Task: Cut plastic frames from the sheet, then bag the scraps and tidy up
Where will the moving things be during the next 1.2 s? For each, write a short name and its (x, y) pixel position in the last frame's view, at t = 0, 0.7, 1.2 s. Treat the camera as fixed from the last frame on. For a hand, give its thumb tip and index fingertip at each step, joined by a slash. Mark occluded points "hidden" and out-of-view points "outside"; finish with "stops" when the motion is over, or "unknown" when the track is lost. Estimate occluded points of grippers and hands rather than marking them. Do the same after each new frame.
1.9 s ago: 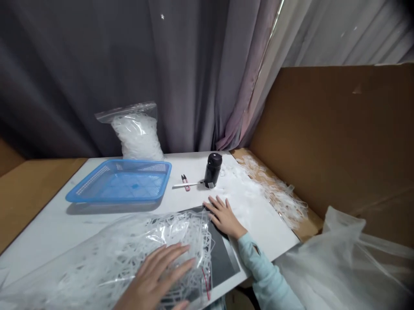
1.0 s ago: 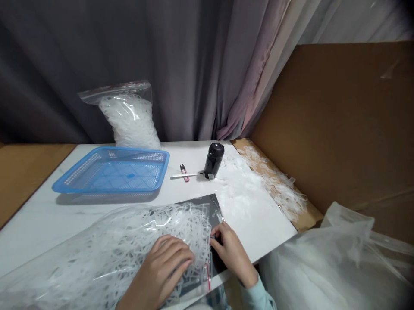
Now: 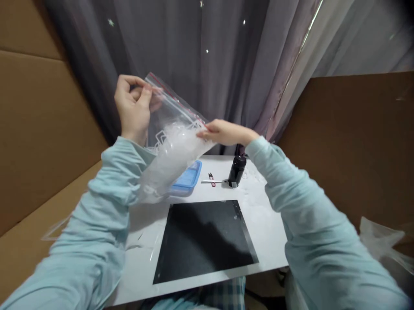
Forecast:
clear red-striped zip bag of white plastic frames: (171, 146) (167, 156) (162, 155)
left hand: (153, 88)/(144, 85) (145, 143)/(145, 143) (168, 198)/(168, 201)
right hand: (195, 136)/(210, 143) (177, 140)/(170, 129) (206, 178)/(203, 178)

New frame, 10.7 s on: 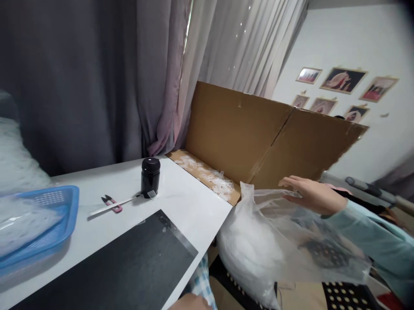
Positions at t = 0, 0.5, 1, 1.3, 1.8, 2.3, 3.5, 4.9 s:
large translucent plastic scrap bag: (272, 243) (229, 186) (221, 171) stops
bunch of translucent plastic offcuts: (217, 182) (217, 182) (217, 182) (217, 182) (217, 182) (217, 182) (217, 182) (208, 171)
small heap of white plastic clippings: hidden (188, 221) (188, 221) (188, 221) (188, 221) (188, 221) (183, 213) (186, 184)
right hand: (281, 195)/(279, 190) (232, 198)/(231, 196) (218, 223)/(218, 227) (191, 215)/(186, 216) (142, 228)/(142, 217) (154, 213)/(152, 217) (181, 216)/(184, 207) (212, 178)/(216, 176)

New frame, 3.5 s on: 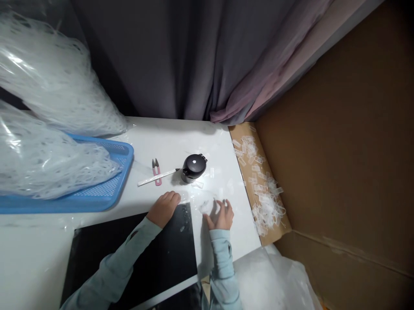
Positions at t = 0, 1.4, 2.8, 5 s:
bunch of translucent plastic offcuts: (267, 205) (263, 180) (256, 167) (256, 167)
small heap of white plastic clippings: (210, 203) (230, 208) stops
left hand: (178, 199)/(179, 205) (204, 203)/(206, 190) (212, 159)/(203, 147) (201, 197)/(202, 189)
right hand: (206, 214)/(213, 204) (262, 182)/(267, 182) (248, 132)/(250, 132) (215, 185)/(214, 185)

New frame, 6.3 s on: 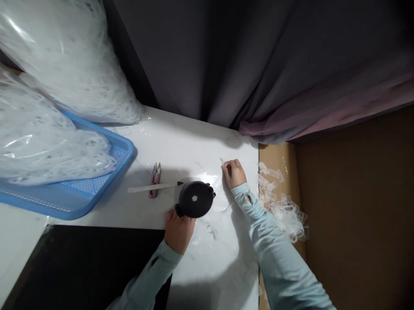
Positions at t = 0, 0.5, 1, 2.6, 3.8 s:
bunch of translucent plastic offcuts: (286, 217) (286, 217) (286, 217) (283, 217) (225, 261)
small heap of white plastic clippings: (230, 271) (230, 271) (230, 271) (225, 196) (226, 198)
left hand: (194, 211)/(195, 207) (210, 245)/(210, 249) (233, 190)/(233, 176) (231, 213)/(230, 222) (226, 191)/(225, 191)
right hand: (223, 166)/(223, 167) (220, 233)/(225, 233) (258, 171)/(260, 169) (276, 212)/(293, 202) (289, 199)/(288, 200)

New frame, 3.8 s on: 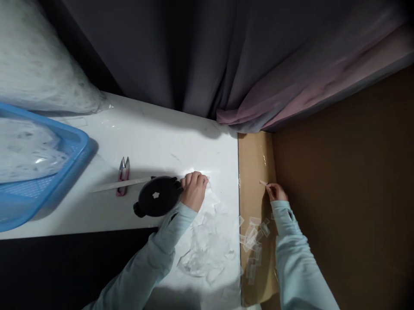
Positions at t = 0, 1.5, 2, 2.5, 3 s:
bunch of translucent plastic offcuts: (208, 248) (208, 248) (208, 248) (207, 246) (205, 260)
small heap of white plastic clippings: (206, 189) (222, 219) (224, 223) (225, 224) (223, 252)
left hand: (206, 182)/(206, 183) (216, 220)/(221, 216) (224, 213)/(226, 208) (216, 213)/(222, 205) (231, 246)/(226, 244)
right hand: (266, 185)/(266, 186) (251, 232)/(253, 233) (235, 233)/(240, 223) (220, 242)/(216, 236) (250, 254)/(255, 247)

